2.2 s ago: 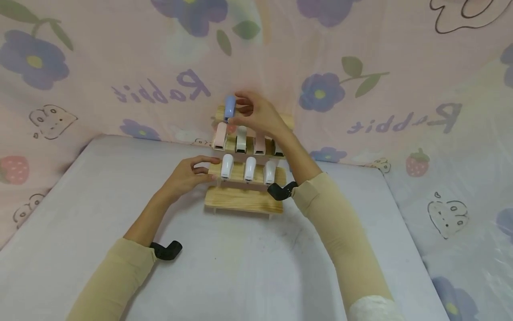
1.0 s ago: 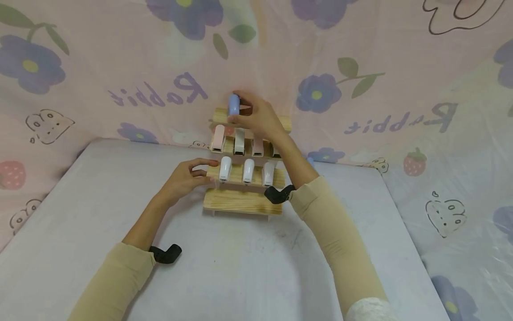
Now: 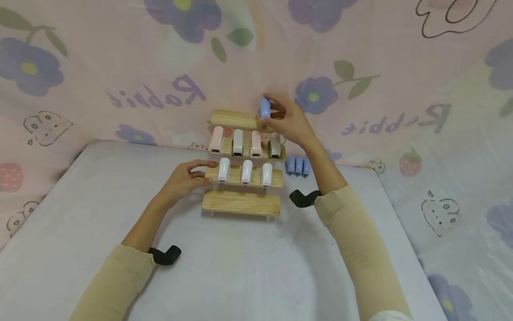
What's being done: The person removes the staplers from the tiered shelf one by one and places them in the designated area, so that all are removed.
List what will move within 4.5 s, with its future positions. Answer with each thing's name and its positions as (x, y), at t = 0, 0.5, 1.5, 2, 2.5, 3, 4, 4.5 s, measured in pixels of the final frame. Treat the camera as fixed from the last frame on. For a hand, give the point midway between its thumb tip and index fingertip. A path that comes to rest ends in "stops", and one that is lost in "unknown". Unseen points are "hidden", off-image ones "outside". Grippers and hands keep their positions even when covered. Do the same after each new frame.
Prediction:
blue mini stapler: (265, 109) (280, 113) (297, 123) (307, 134) (314, 144) (317, 154) (316, 167) (314, 168)
right hand: (264, 107) (279, 111) (298, 122) (308, 132) (315, 143) (319, 154) (319, 165) (316, 168)

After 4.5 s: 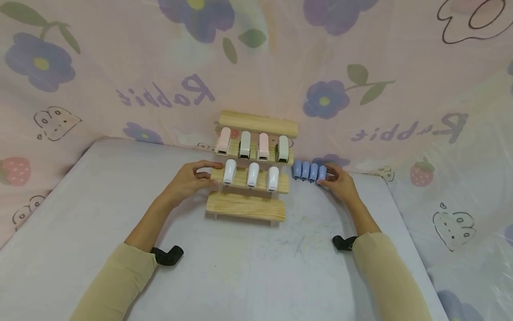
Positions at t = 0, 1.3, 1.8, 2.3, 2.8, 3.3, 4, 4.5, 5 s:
right hand: (323, 173) (328, 162) (325, 160) (317, 157) (305, 153) (293, 150) (286, 149) stops

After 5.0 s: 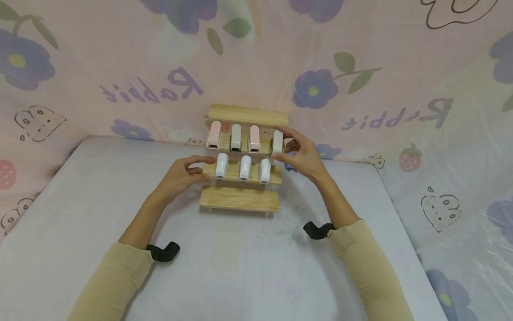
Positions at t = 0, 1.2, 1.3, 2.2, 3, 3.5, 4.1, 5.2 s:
pale green mini stapler: (277, 143) (299, 154) (299, 156) (297, 169) (292, 175) stops
right hand: (278, 141) (301, 153) (301, 156) (299, 168) (293, 174) (293, 176) (297, 173) (297, 148)

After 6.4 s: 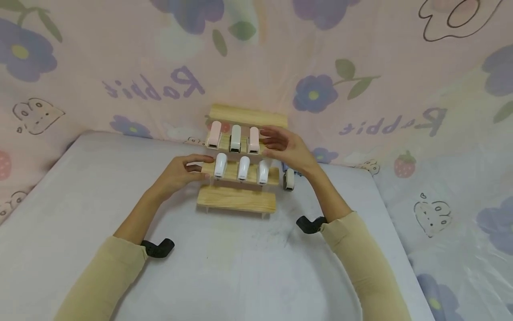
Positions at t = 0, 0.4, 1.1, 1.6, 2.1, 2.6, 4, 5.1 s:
pink mini stapler: (254, 140) (254, 139) (255, 140) (258, 141) (269, 143) (280, 146) (303, 165) (301, 179)
right hand: (265, 139) (254, 137) (254, 138) (259, 139) (270, 141) (281, 144) (306, 164) (304, 178)

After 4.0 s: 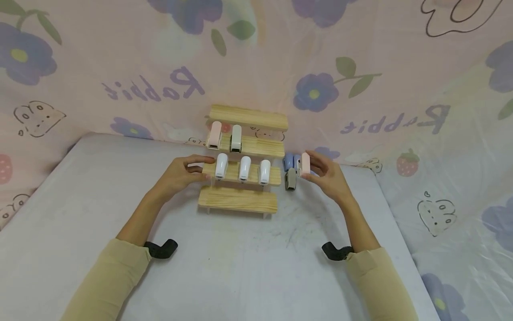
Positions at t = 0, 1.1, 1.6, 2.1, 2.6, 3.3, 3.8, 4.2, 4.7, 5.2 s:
pink mini stapler: (305, 165) (303, 179) (300, 180) stops
right hand: (307, 164) (305, 178) (302, 179) (302, 179) (302, 179) (305, 168) (295, 157) (284, 151) (266, 141) (247, 136)

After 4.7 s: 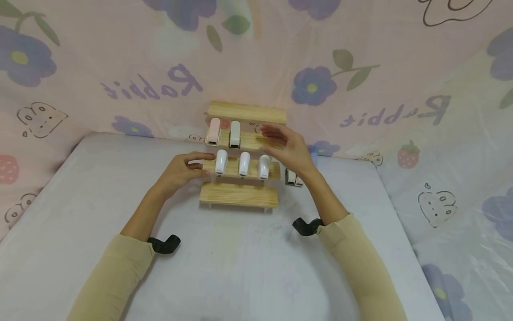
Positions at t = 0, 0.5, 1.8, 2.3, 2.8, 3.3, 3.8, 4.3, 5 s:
pale green mini stapler: (235, 134) (235, 134) (239, 133) (249, 137) (264, 138) (276, 142) (287, 144) (301, 149) (314, 163)
right hand: (264, 137) (245, 132) (238, 131) (251, 135) (266, 136) (279, 140) (289, 142) (305, 147) (317, 163)

